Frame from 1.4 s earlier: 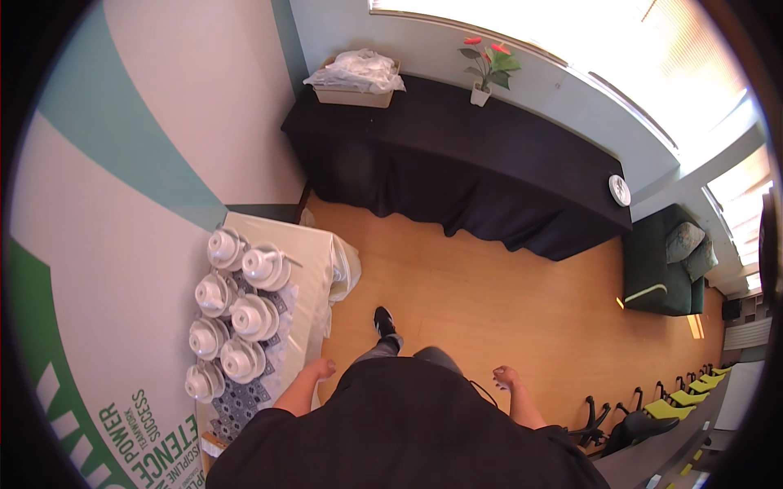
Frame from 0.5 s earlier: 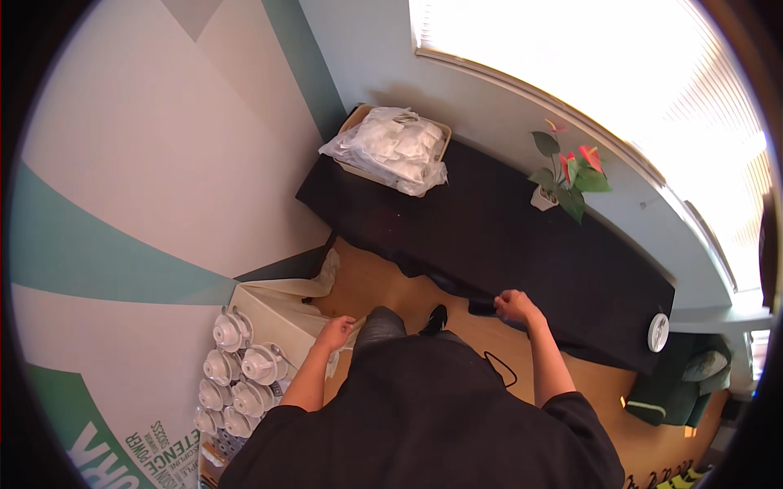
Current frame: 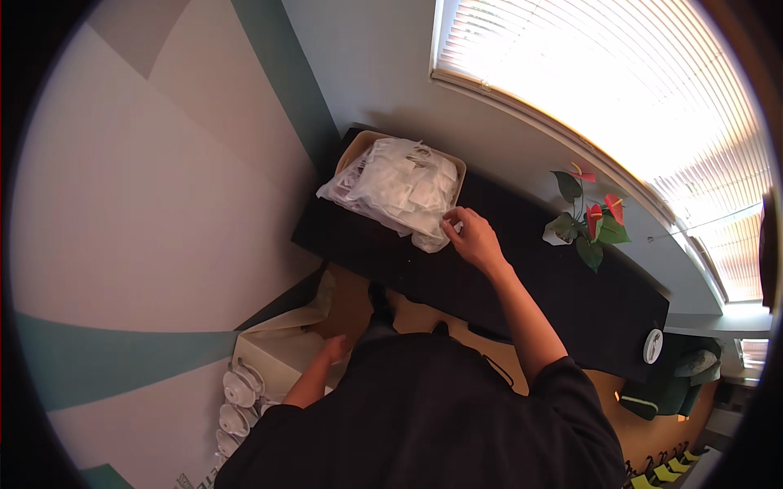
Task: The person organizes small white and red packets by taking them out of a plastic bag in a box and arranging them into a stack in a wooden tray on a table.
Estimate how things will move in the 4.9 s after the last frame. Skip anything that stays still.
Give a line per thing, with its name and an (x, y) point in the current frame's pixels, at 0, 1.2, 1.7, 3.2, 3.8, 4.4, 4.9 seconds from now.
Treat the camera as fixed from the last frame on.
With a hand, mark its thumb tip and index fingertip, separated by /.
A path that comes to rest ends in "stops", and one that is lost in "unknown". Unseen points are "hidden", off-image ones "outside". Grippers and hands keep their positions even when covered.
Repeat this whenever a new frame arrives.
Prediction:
stack of small white packets: hidden hidden hidden hidden (441, 152) (414, 182) (395, 195)
left hand: (352, 344)/(352, 338) (338, 322)/(337, 313) (339, 324)/(338, 316) (346, 287)/(350, 280) (363, 231)/(367, 221) (408, 166)/(427, 173) (387, 182)/(407, 177)
right hand: (445, 226)/(448, 225) (436, 166)/(434, 164) (433, 159)/(431, 158) (434, 163)/(429, 164) (439, 147)/(435, 143) (423, 171)/(426, 172) (422, 166)/(426, 161)

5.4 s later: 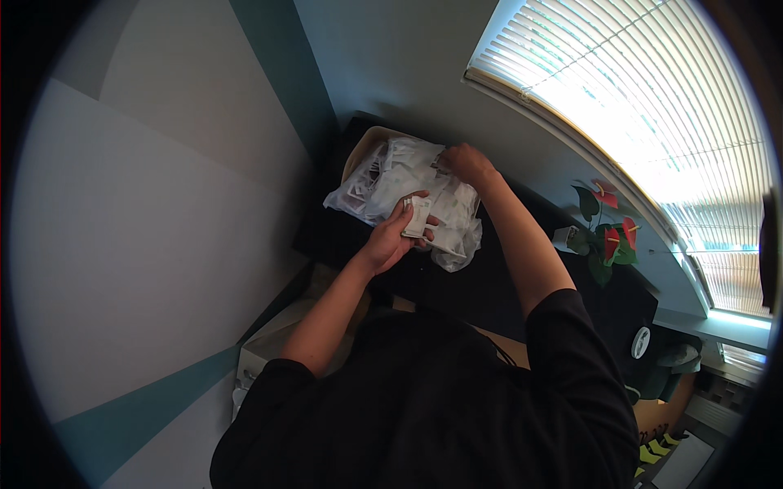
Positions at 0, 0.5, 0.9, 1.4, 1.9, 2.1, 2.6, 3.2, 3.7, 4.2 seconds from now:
right hand: (439, 166)/(442, 164) (441, 167)/(444, 165) (449, 162)/(448, 164) (458, 167)/(459, 159) (432, 205)/(428, 196) (441, 179)/(442, 172) (441, 166)/(441, 162) (459, 165)/(462, 159) (438, 201)/(442, 201) (443, 217)/(442, 213)

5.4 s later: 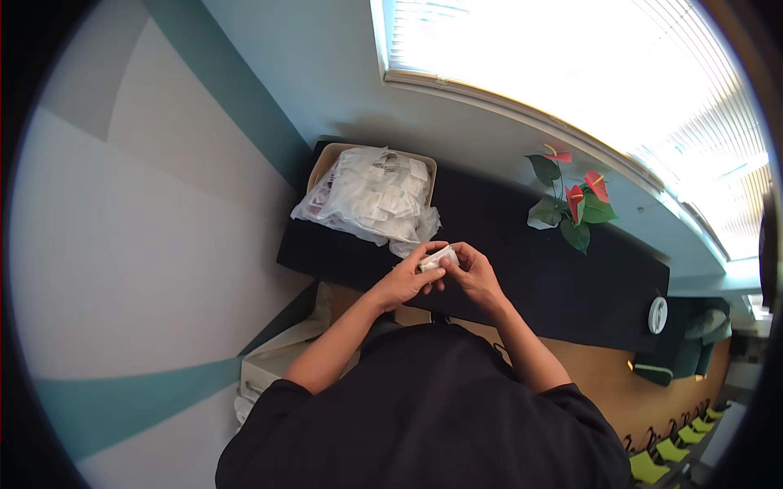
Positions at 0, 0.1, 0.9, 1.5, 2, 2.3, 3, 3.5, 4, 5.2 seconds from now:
stack of small white packets: (438, 259) (449, 261) (413, 403) outside outside outside outside outside outside outside
left hand: (443, 271)/(448, 247) (452, 271)/(451, 251) (410, 398)/(402, 385) outside outside outside outside outside outside outside
right hand: (438, 261)/(436, 257) (451, 263)/(449, 256) (410, 384)/(403, 380) outside outside outside outside outside outside outside

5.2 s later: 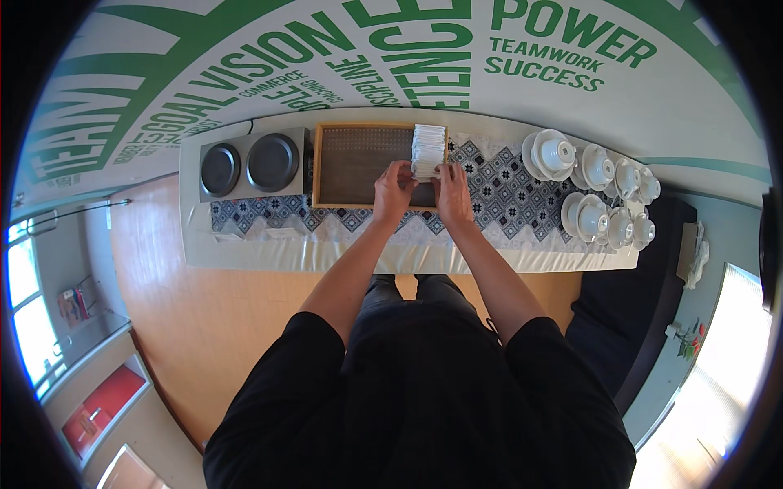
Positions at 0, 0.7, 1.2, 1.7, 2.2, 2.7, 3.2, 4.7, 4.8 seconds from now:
left hand: (417, 182)/(410, 165) (419, 183)/(411, 165) (414, 195)/(412, 179) (453, 257)/(464, 253) (552, 299)/(563, 295) (582, 310)/(585, 304) (646, 290)/(647, 288) (656, 241)/(655, 238) (656, 241)/(656, 237)
right hand: (435, 179)/(438, 169) (438, 181)/(440, 173) (500, 276)/(502, 266) (473, 372)/(476, 370) (499, 381)/(499, 379) (560, 358)/(559, 353) (619, 336)/(617, 334) (696, 258)/(698, 255) (695, 257)/(697, 254)

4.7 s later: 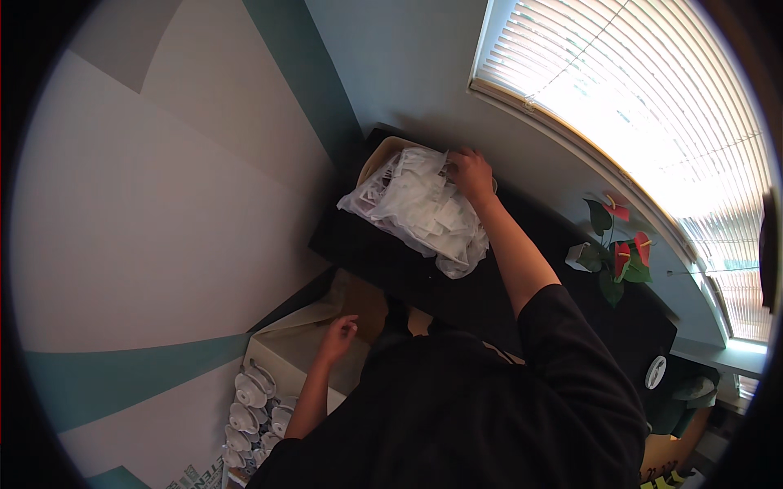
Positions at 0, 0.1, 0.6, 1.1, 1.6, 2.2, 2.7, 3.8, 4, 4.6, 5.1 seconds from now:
stack of small white packets: hidden hidden hidden (470, 183) (448, 221) (423, 236) (415, 241) (415, 241) (415, 239) (418, 222) (416, 223)
left hand: (355, 327)/(356, 316) (354, 327)/(355, 316) (356, 325)/(357, 314) (379, 294)/(382, 282) (437, 211)/(441, 188) (412, 211)/(421, 208) (403, 216)/(413, 224) (405, 216)/(413, 222) (404, 214)/(412, 220) (402, 196)/(412, 205) (421, 214)/(419, 199)
right hand: (453, 167)/(449, 159) (452, 168)/(448, 159) (453, 167)/(453, 164) (461, 182)/(461, 175) (456, 230)/(454, 229) (445, 219)/(441, 240) (462, 176)/(460, 175) (469, 179)/(466, 178) (468, 174)/(466, 170) (466, 183)/(461, 186) (435, 225)/(432, 232)

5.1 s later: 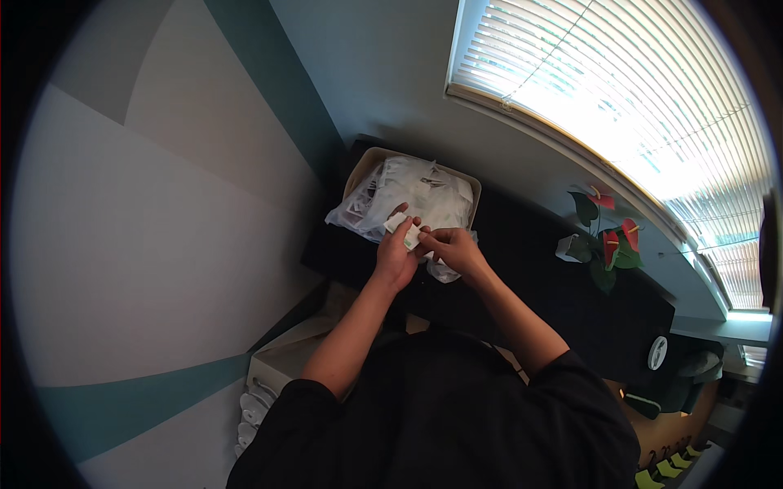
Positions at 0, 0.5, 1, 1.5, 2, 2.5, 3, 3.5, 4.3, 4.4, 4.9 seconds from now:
stack of small white packets: (405, 231) (395, 242) (393, 247) (398, 244) (399, 244) (413, 230) (406, 227) (406, 240) (409, 238) (409, 237) (424, 228)
left hand: (409, 222)/(406, 207) (384, 221)/(391, 219) (379, 227)/(389, 227) (383, 224)/(395, 224) (385, 222)/(394, 224) (399, 207)/(408, 209) (399, 205)/(410, 202) (392, 218)/(402, 218) (395, 217)/(406, 216) (395, 214)/(406, 214) (403, 209)/(418, 208)
right hand: (423, 232)/(421, 239) (440, 177)/(443, 170) (447, 172)/(447, 173) (438, 178)/(442, 175) (450, 174)/(447, 174) (453, 195)/(454, 190) (424, 238)/(420, 231) (440, 175)/(443, 170) (442, 173)/(442, 174) (444, 171)/(444, 170) (444, 219)/(445, 212)

